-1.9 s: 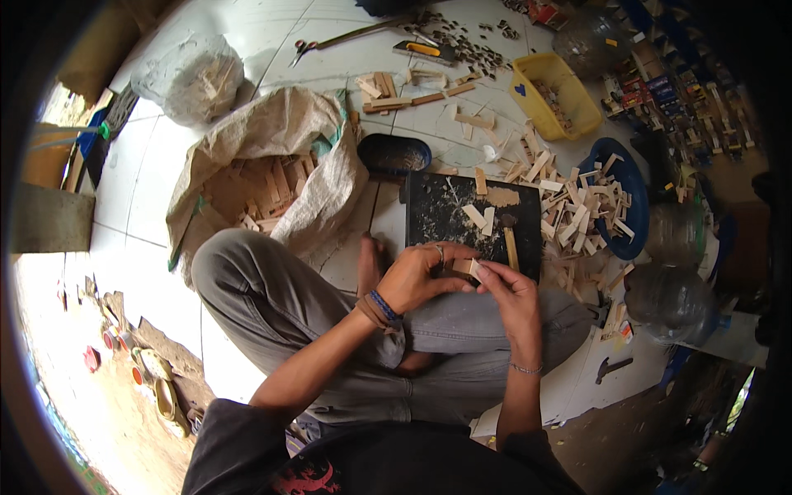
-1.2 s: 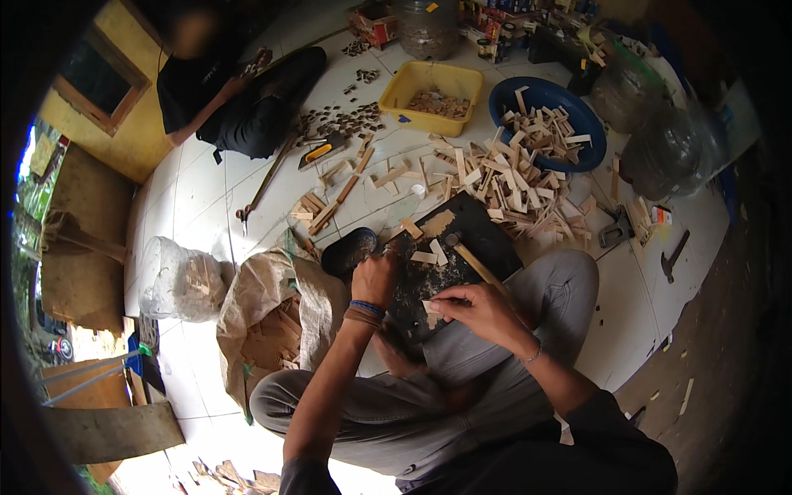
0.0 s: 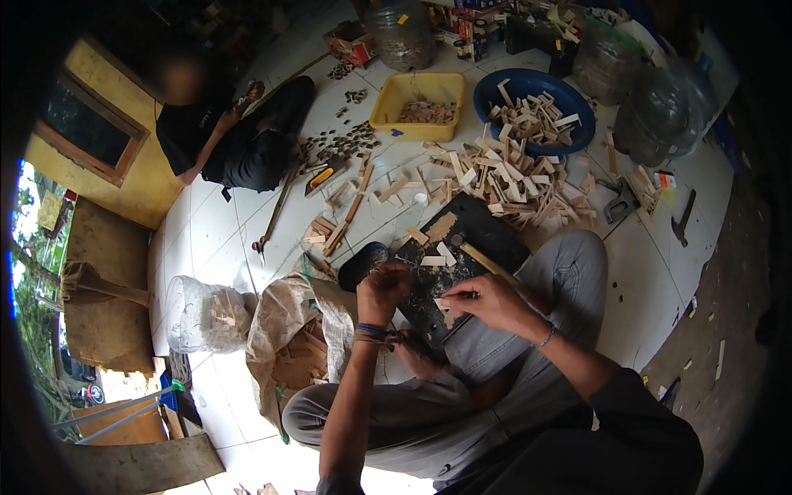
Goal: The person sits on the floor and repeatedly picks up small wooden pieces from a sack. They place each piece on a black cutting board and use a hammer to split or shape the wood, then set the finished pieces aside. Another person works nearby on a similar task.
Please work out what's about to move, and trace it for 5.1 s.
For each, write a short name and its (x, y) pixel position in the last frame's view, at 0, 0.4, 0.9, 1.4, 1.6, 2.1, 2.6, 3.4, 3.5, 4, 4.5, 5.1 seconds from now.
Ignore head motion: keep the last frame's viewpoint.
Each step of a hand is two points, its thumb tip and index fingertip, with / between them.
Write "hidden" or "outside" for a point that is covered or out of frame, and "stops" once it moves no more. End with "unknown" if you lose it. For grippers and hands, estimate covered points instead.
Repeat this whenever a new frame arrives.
wooden-handled hammer: (486, 261) (486, 261) (486, 261) (486, 261) (486, 261) (486, 261) (486, 261) (485, 259) (496, 261) (498, 289) (511, 264) (499, 278)
L-shaped pair of wooden slats: (443, 306) (447, 305) (455, 300) (453, 300) (453, 301) (452, 301) (451, 301) (453, 304) (455, 303) (455, 302) stops
left hand: (404, 282)/(402, 268) (407, 287)/(401, 263) (425, 301)/(420, 281) (437, 300)/(438, 293) (439, 301)/(438, 293) (436, 301)/(437, 293) (433, 304)/(436, 294) (436, 305)/(412, 278) (437, 305)/(414, 280) (438, 303)/(418, 283) stops
right hand: (444, 304)/(445, 300) (449, 301)/(448, 298) (455, 299)/(458, 291) (454, 297)/(461, 294) (454, 296)/(459, 294) (453, 295)/(457, 295) (452, 296)/(456, 293) (474, 276)/(479, 266) (503, 279)/(510, 262) (538, 317)/(512, 288) (538, 311)/(513, 283) (539, 318)/(510, 292)

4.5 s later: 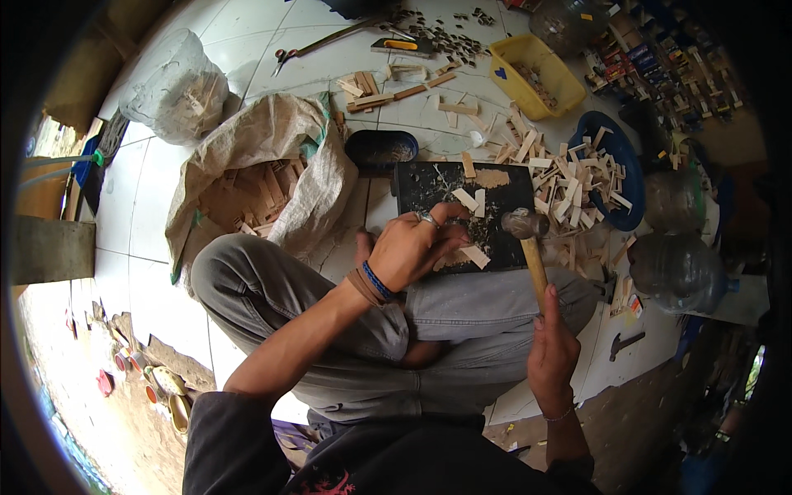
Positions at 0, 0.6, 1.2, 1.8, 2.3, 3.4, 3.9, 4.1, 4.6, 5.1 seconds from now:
wooden-handled hammer: (535, 262) (511, 264) (499, 213) (497, 204) (496, 204) (512, 260) (512, 263) (527, 247) (498, 207) (496, 203)
left hand: (459, 244)/(460, 213) (456, 239)/(454, 214) (458, 241)/(456, 219) (464, 253)/(470, 231) (462, 251)/(469, 239) (464, 249)/(469, 235) (464, 248)/(468, 234) (466, 250)/(470, 233) (468, 253)/(475, 220) (467, 251)/(471, 225)
right hand: (529, 318)/(545, 283) (521, 323)/(530, 287) (482, 247)/(482, 260) (481, 238)/(480, 256) (481, 240)/(478, 254) (527, 313)/(531, 277) (523, 316)/(527, 279) (523, 292)/(539, 261) (487, 242)/(485, 258) (487, 242)/(491, 261)

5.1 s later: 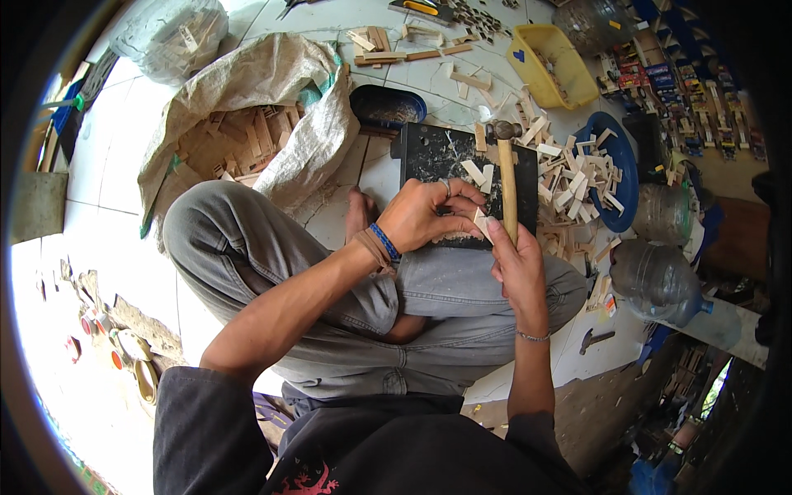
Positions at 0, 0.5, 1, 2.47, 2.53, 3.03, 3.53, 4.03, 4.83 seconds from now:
wooden-handled hammer: (507, 182) (508, 184) (520, 182) (542, 251) (513, 252) (564, 251) (564, 270) (545, 250) (598, 276)
left hand: (472, 227)/(478, 199) (471, 228)/(475, 205) (468, 228)/(472, 206) (464, 226)/(463, 210) stops
right hand: (492, 220)/(492, 239) (490, 220)/(487, 234) (503, 230)/(505, 224) (532, 305)/(556, 273) (521, 304)/(537, 267) (528, 303)/(557, 270) (530, 304)/(554, 278) (535, 298)/(565, 265) (543, 303)/(575, 275)

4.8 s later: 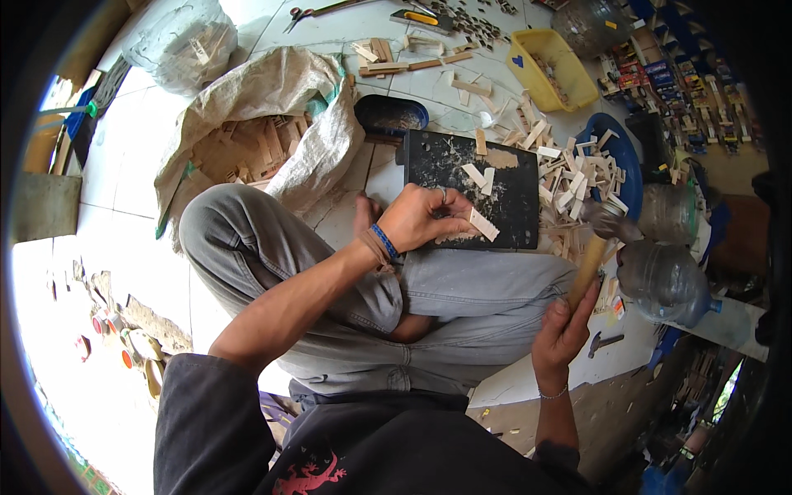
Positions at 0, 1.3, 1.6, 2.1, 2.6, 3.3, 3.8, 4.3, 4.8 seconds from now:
wooden-handled hammer: (589, 265) (567, 203) stops
L-shaped pair of wooden slats: (483, 224) (442, 168) (457, 177) (467, 192) (465, 196) (464, 194) (454, 209) (446, 196) (450, 205)
short pale wooden slat: (474, 174) (474, 175) (495, 175) (488, 189) (487, 191) (487, 190) (484, 187) (492, 194) (473, 205)
left hand: (467, 227)/(467, 210) (440, 191)/(440, 141) (444, 196)/(453, 165) (455, 204)/(461, 182) (458, 205)/(464, 182) (456, 201)/(466, 170) (441, 205)/(474, 189) (437, 206)/(452, 183) (452, 220)/(463, 194)
right hand: (545, 300)/(575, 272) (471, 188)/(481, 172) (490, 191)/(494, 188) (497, 203)/(503, 186) (486, 213)/(493, 199) (482, 212)/(490, 192) (487, 198)/(485, 190) (499, 202)/(492, 198) (480, 204)/(471, 203)

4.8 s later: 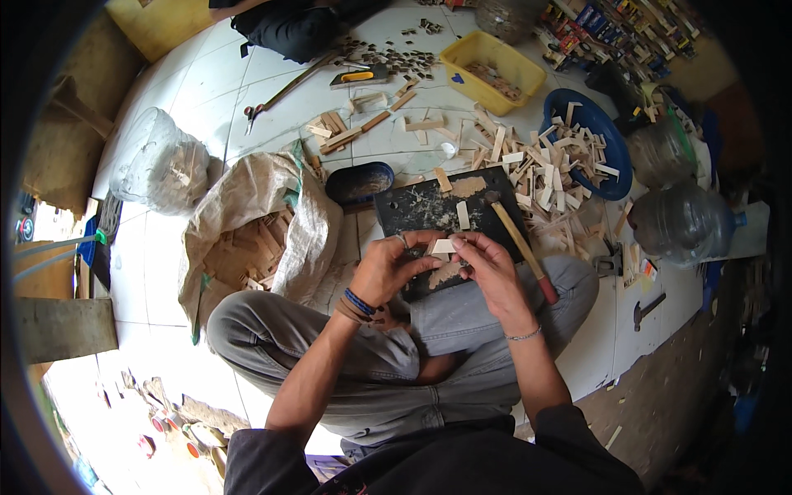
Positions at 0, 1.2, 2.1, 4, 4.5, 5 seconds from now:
right hand: (456, 240)/(450, 240) (453, 244)/(447, 237) (455, 241)/(449, 236) (474, 231)/(476, 220) (454, 242)/(455, 236) (454, 241)/(457, 237)

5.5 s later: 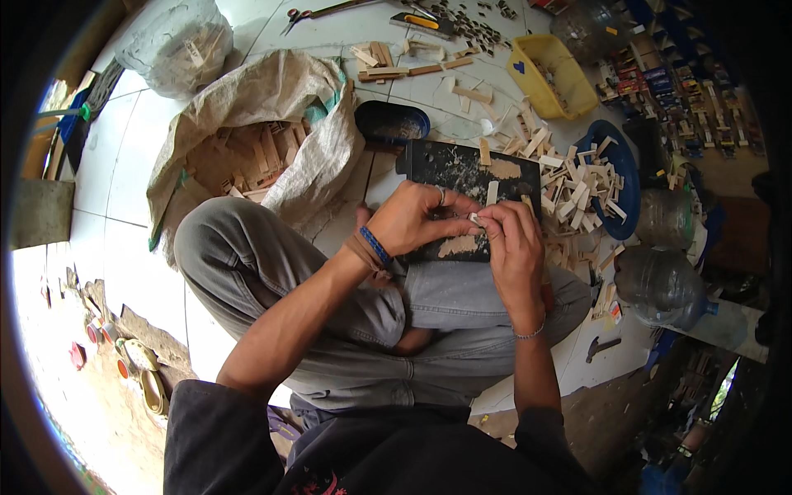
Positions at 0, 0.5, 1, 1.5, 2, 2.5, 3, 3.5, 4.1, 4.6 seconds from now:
left hand: (470, 230)/(473, 210) (471, 229)/(472, 210) (462, 229)/(465, 211) (452, 227)/(457, 207) (445, 204)/(454, 194) (441, 215)/(455, 207) (446, 232)/(458, 194) (448, 228)/(449, 192) (451, 229)/(453, 204) (456, 221)/(453, 211)
right hand: (486, 219)/(489, 212) (487, 227)/(482, 208) (479, 230)/(479, 214) (470, 209)/(468, 203) stops

